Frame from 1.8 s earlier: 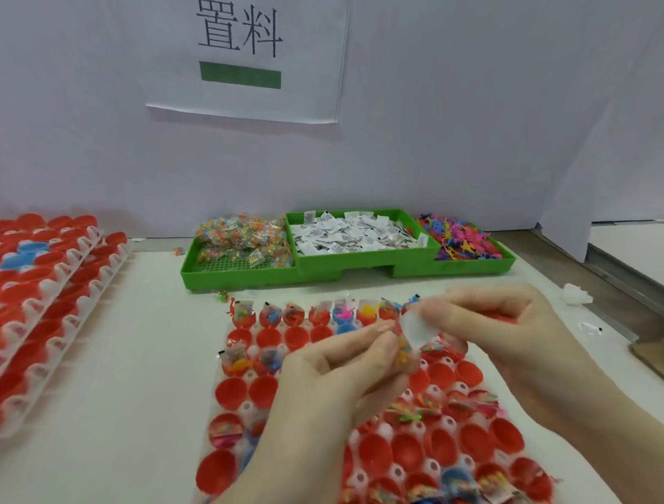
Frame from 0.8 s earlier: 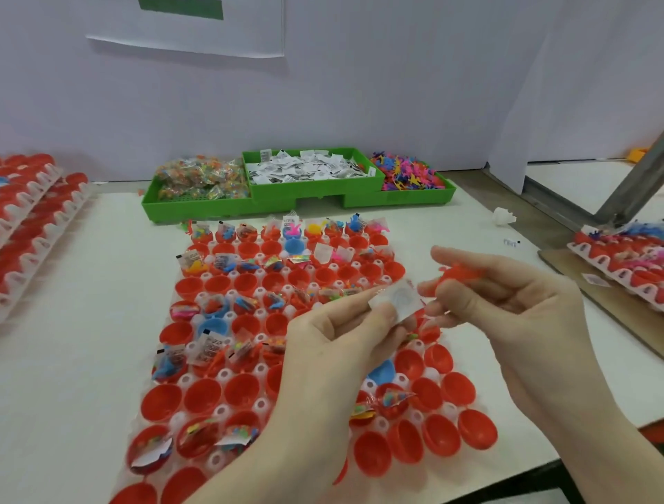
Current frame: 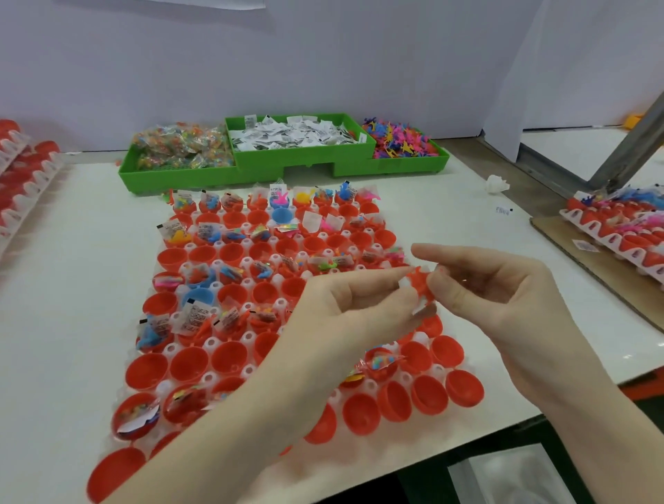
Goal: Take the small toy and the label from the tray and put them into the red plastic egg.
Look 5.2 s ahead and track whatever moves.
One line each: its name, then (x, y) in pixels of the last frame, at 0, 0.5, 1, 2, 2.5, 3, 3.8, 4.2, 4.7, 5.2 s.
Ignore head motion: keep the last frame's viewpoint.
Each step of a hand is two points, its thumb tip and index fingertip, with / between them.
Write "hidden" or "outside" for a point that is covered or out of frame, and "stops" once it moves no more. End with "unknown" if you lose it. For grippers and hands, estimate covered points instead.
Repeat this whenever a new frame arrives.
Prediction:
small red toy: (420, 283) (436, 326) (417, 360) (406, 358) stops
small clear candy packet: hidden hidden hidden hidden hidden hidden (160, 150) (157, 143) (183, 135) (183, 154)
left hand: (421, 292)/(440, 271) (442, 334)/(422, 279) (430, 390)/(388, 380) unknown
right hand: (430, 287)/(409, 254) (434, 320)/(431, 317) (429, 363)/(409, 367) (414, 399)/(384, 343) (384, 144)/(381, 149) (391, 152)/(388, 149) (385, 135)/(395, 124) (399, 117)/(397, 133) (309, 151)/(324, 152) (317, 127)/(316, 125)

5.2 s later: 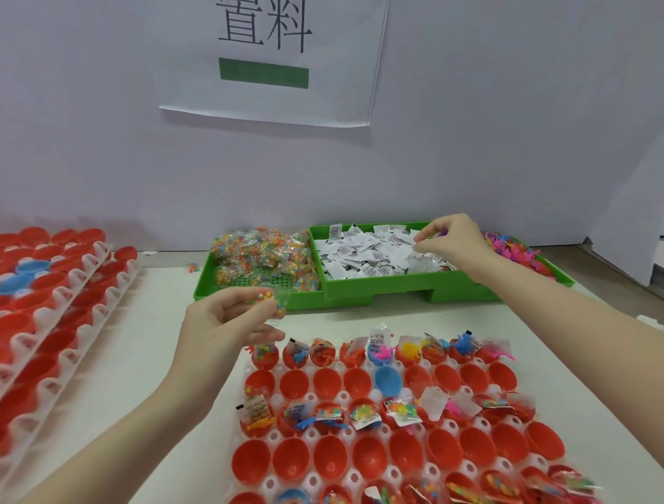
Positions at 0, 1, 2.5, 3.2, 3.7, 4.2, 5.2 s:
small clear candy packet: (273, 298) (269, 326) hidden hidden hidden outside hidden
white paper label: hidden (399, 254) hidden hidden hidden outside hidden
left hand: (276, 300)/(276, 291) (276, 324)/(276, 314) unknown
right hand: (414, 247)/(413, 244) (388, 249)/(401, 253) outside unknown

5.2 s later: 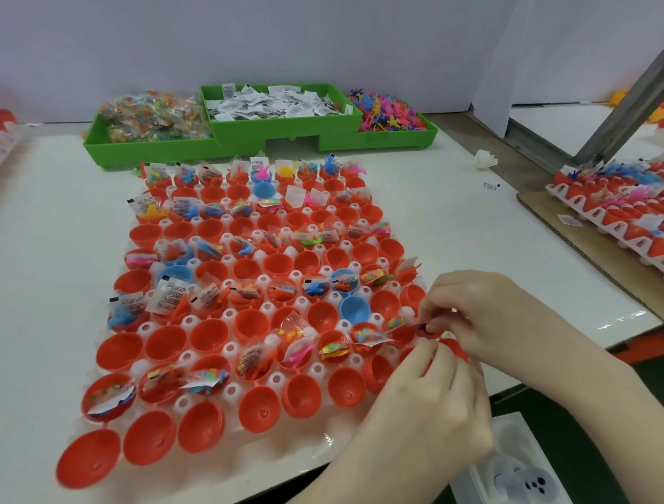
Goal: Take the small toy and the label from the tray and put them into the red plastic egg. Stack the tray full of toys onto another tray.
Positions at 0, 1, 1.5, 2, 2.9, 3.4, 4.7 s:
egg tray filled with toys: (276, 254) (276, 254) (276, 254) (276, 254) (279, 257) (304, 250) outside
right hand: (434, 323)/(423, 330) (424, 324)/(411, 310) (443, 334)/(422, 289) (420, 220)/(398, 240) (415, 215)/(391, 237) (444, 208)/(418, 233) outside

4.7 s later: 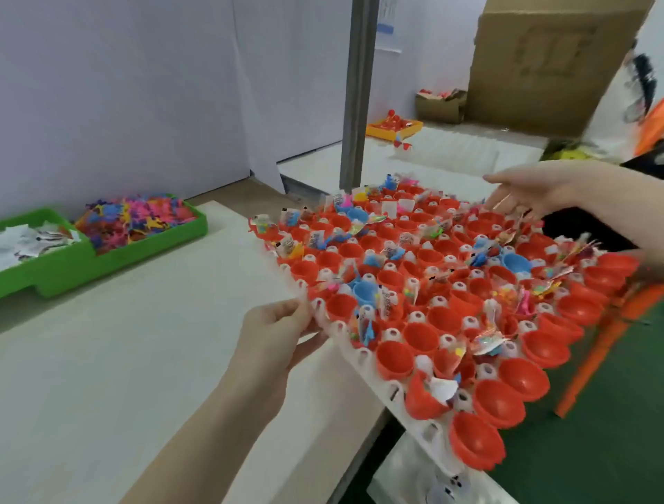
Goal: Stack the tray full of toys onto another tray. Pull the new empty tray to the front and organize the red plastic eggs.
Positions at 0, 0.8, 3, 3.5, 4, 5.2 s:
egg tray filled with toys: (441, 270) (449, 222) (431, 214) (431, 213) (435, 225) hidden
left hand: (314, 301)/(333, 310) (383, 238)/(389, 236) (403, 244)/(412, 236) (417, 251)/(417, 235) (399, 246)/(409, 237) unknown
right hand: (474, 177)/(473, 205) (472, 149)/(478, 176) unknown

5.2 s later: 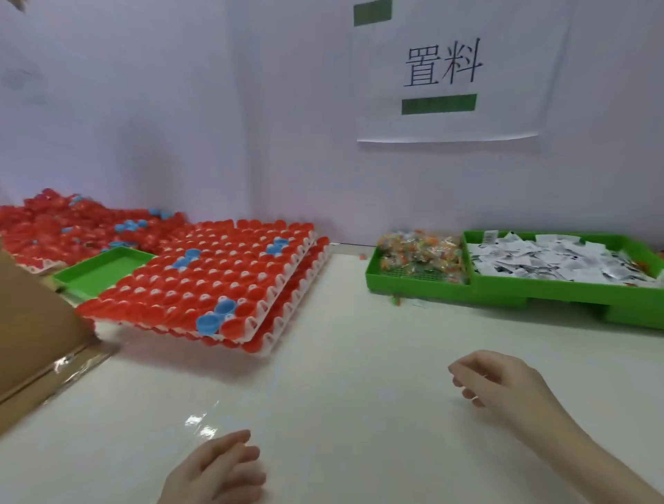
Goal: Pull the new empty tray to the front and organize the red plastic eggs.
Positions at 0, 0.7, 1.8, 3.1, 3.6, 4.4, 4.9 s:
tray of empty egg halves: (213, 272) (189, 276) (189, 271) (199, 250) hidden hidden hidden
left hand: (249, 438)/(259, 439) (91, 319)/(119, 334) (85, 316)/(101, 313) (90, 295)/(110, 290) unknown
right hand: (450, 368)/(446, 384) (277, 290)/(271, 296) (265, 276)/(261, 287) (293, 262)/(285, 271) unknown

